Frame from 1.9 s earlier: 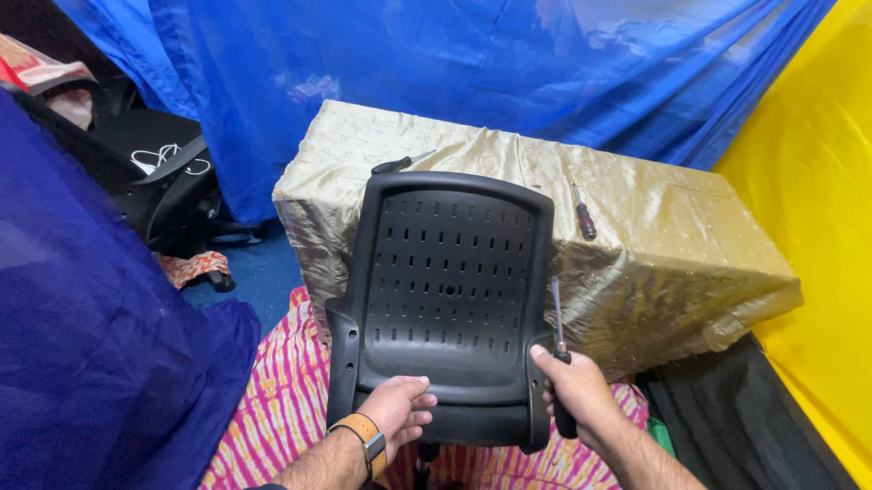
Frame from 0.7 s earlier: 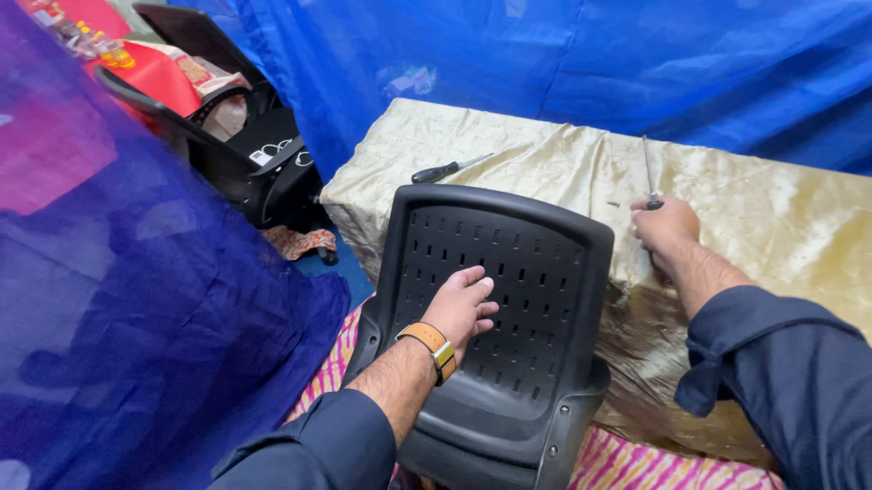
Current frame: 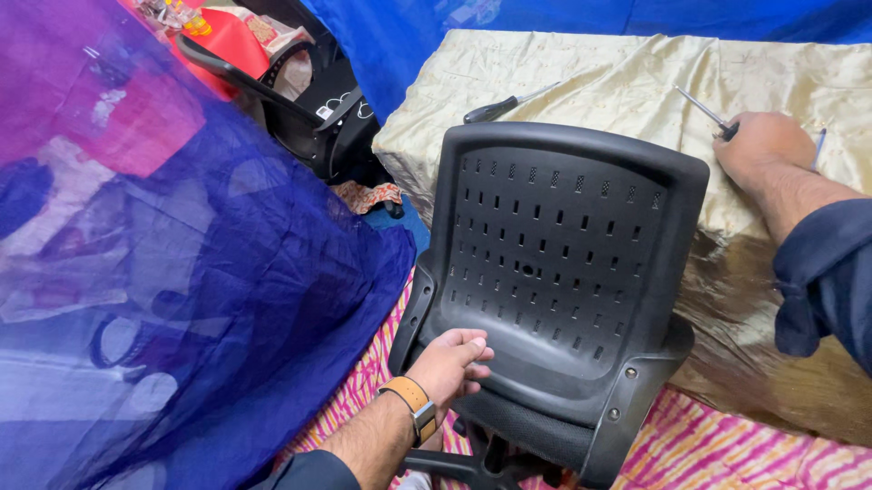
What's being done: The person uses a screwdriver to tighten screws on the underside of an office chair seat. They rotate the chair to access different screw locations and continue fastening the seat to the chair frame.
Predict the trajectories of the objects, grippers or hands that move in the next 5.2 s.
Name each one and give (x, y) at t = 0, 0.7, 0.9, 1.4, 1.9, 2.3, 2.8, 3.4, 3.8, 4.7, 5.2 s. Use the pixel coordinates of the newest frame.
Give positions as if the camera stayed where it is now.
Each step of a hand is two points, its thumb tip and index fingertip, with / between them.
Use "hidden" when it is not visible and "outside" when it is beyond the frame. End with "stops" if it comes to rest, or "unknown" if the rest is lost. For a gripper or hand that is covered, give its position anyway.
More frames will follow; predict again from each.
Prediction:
long black-handled screwdriver: (730, 131) (639, 305) (554, 377) (384, 421) outside outside outside outside (418, 449) (449, 371) (457, 397)
small metal screw: hidden (599, 297) (519, 366) (359, 409) outside outside outside outside (397, 431) (429, 393) (443, 376)
left hand: (478, 342)/(486, 338) (488, 372)/(499, 373) (469, 382)/(481, 384) (383, 384)/(396, 388) (351, 447)/(364, 450) outside outside (293, 455)/(302, 463) (339, 408)/(348, 413) (429, 286)/(421, 272) (454, 271)/(442, 268)
right hand: (718, 146)/(729, 141) (610, 300)/(607, 310) (524, 369)/(523, 376) (362, 416)/(365, 419) outside outside outside outside (401, 436)/(398, 444) (433, 365)/(434, 369) (444, 382)/(444, 384)

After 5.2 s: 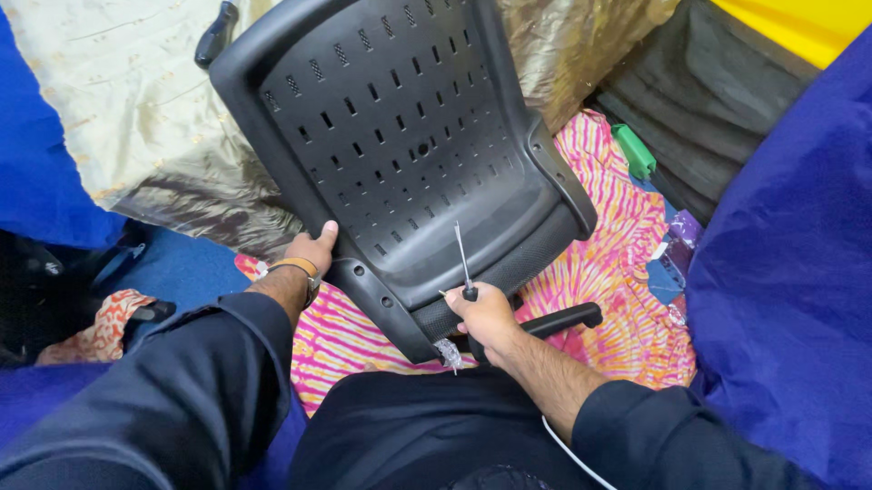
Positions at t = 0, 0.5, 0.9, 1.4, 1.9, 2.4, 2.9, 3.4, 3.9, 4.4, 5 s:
long black-handled screwdriver: (470, 291) (471, 291) (469, 291) (431, 276) (381, 254) (375, 256) (400, 256) (424, 269) (415, 263) stops
small metal screw: (441, 293) (443, 290) (441, 290) (407, 283) (394, 277) (382, 271) (369, 265) (364, 259) stops
black office chair: (416, 166) (412, 160) (409, 162) (416, 165) (422, 163) (424, 163) (428, 161) (432, 162) stops
left hand: (332, 221)/(307, 237) (320, 218)/(305, 224) (319, 221)/(307, 222) (327, 223)/(315, 223) (333, 222)/(321, 225) (335, 222)/(324, 224) (339, 220)/(327, 225) (345, 215)/(332, 215) stops
right hand: (450, 294)/(448, 298) (451, 292)/(446, 293) (449, 293)/(448, 294) (414, 289)/(418, 285) (370, 269)/(377, 266) (367, 271)/(373, 267) (400, 274)/(408, 258) (430, 277)/(440, 265) (422, 268)/(431, 262) (425, 275)/(427, 257) (420, 271)/(419, 256)

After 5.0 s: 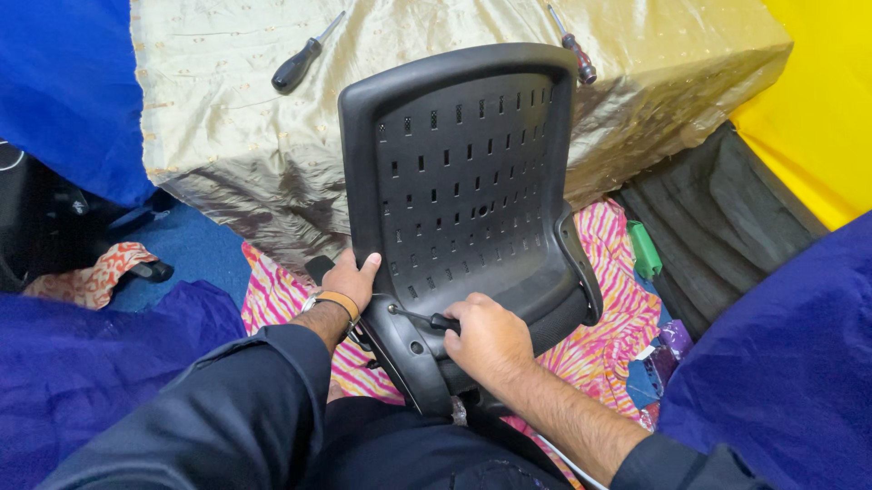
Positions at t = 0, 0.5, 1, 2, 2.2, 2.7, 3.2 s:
long black-handled screwdriver: (440, 321) (431, 320) (431, 327) (434, 331) (436, 327) (439, 335) (432, 340)
right hand: (450, 334)/(450, 318) (444, 324)/(448, 335) (455, 353)/(447, 335) (446, 327)/(453, 338) (446, 335)/(461, 333) (447, 333)/(447, 344) (443, 356)/(442, 344)

